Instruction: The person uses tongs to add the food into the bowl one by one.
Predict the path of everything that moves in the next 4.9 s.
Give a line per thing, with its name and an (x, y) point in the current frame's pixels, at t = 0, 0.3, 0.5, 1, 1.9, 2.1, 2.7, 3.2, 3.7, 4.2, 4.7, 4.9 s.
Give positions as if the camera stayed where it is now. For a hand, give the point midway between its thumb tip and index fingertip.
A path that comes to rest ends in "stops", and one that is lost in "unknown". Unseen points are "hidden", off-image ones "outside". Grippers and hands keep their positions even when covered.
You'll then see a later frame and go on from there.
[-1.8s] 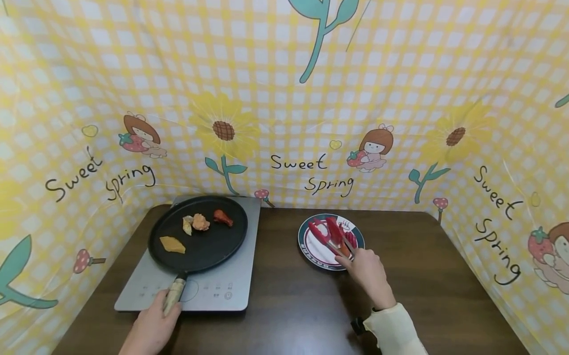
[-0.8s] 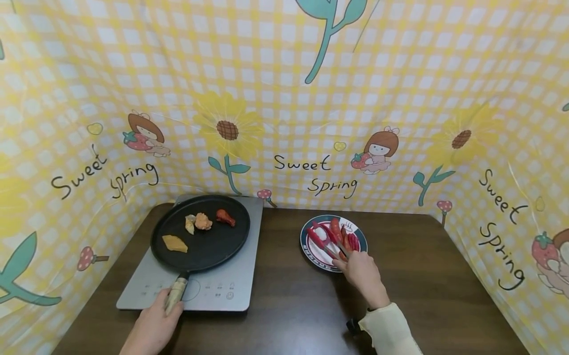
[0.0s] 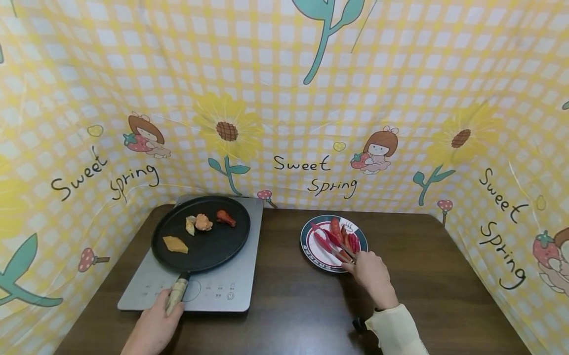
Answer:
red-tipped metal tongs: (338, 250) (339, 251) (341, 252) (341, 252) (341, 248) (341, 247) (341, 245) (335, 245) (324, 246) (305, 247) (289, 245) (279, 245)
purple and white toy food slice: (323, 236) (322, 235) (323, 236) (319, 233) (318, 226) (318, 225) (319, 219) (312, 219) (300, 219) (279, 222) (263, 222) (251, 223)
right hand: (338, 267) (340, 267) (341, 268) (340, 267) (339, 264) (338, 264) (337, 262) (331, 260) (323, 263) (306, 264) (291, 264) (281, 262)

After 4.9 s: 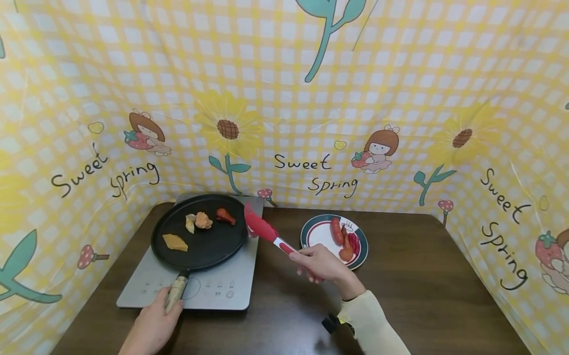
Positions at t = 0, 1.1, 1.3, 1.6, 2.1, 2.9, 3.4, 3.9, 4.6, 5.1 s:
red-tipped metal tongs: (279, 244) (247, 250) (244, 252) (241, 252) (235, 254) (229, 254) (224, 253) (218, 250) (215, 247) (215, 246)
purple and white toy food slice: (252, 221) (221, 230) (216, 232) (212, 233) (206, 237) (201, 239) (196, 239) (191, 237) stops
right hand: (282, 261) (253, 269) (251, 270) (247, 270) (242, 272) (238, 271) (232, 270) (228, 267) (224, 262) (223, 261)

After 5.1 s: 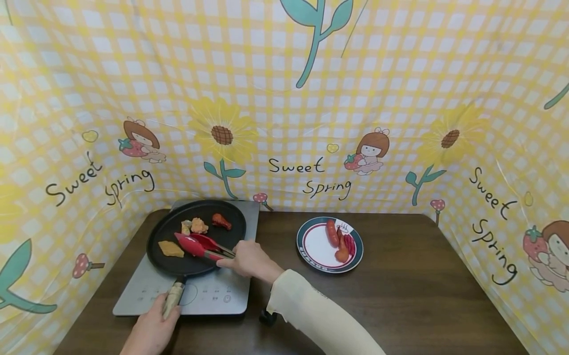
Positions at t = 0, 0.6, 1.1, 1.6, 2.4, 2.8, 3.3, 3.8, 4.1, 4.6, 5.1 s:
red-tipped metal tongs: (211, 250) (220, 237) (270, 230) (310, 230) (338, 239) (342, 244) (336, 248) (332, 250) (333, 250) (336, 250) (338, 251)
red toy sausage: (332, 233) (332, 233) (332, 233) (332, 233) (332, 233) (332, 233) (332, 233) (321, 235) stops
right hand: (219, 265) (229, 254) (276, 249) (312, 249) (337, 257) (341, 261) (337, 263) (335, 268) stops

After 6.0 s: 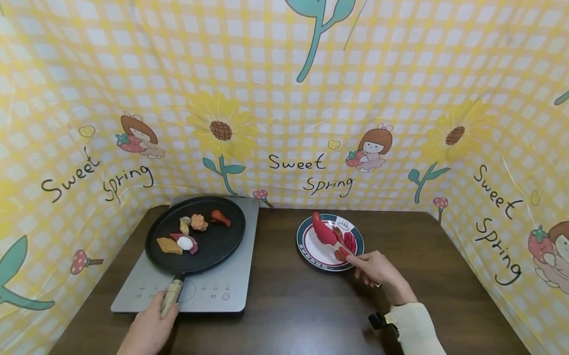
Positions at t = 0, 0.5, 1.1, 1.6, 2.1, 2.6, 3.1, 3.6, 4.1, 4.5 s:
red-tipped metal tongs: (340, 247) (341, 245) (336, 243) (322, 241) (301, 239) (280, 238) (262, 239) (256, 232) (252, 225) (250, 223)
red toy sausage: (320, 225) (321, 221) (316, 217) (297, 212) (274, 212) (252, 215) (237, 217) (235, 213) (235, 209) (233, 209)
right hand: (341, 266) (340, 262) (336, 262) (319, 255) (300, 256) (280, 255) (263, 253) (258, 248) (255, 243) (252, 240)

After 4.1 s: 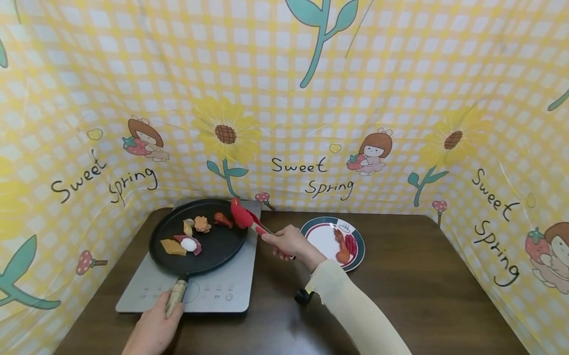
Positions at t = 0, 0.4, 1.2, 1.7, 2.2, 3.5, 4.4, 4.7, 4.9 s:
red-tipped metal tongs: (255, 226) (253, 225) (244, 223) (240, 227) (236, 229) (234, 222) (232, 219) stops
red toy sausage: (239, 210) (237, 210) (230, 211) (224, 214) (220, 217) (219, 212) stops
dark red toy drumstick: (223, 220) (223, 220) (223, 220) (215, 223) (210, 227) stops
right hand: (258, 244) (255, 241) (249, 240) (244, 243) (241, 245) (238, 236) (235, 232) stops

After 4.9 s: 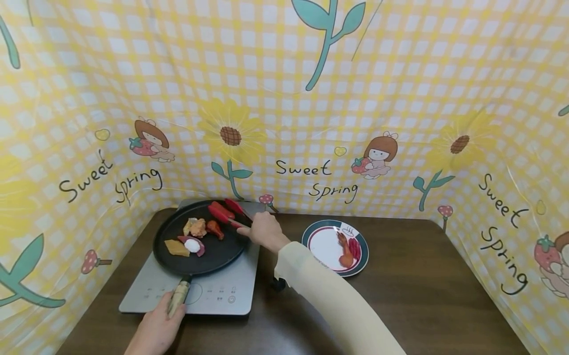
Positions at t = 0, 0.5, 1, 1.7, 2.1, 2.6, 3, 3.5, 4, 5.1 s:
red-tipped metal tongs: (236, 218) (256, 216) (281, 218) (313, 236) (332, 244) (351, 258) (358, 268) stops
right hand: (239, 231) (260, 232) (285, 236) (315, 248) (335, 258) (353, 275) (360, 285) (361, 292) (361, 289) (365, 286)

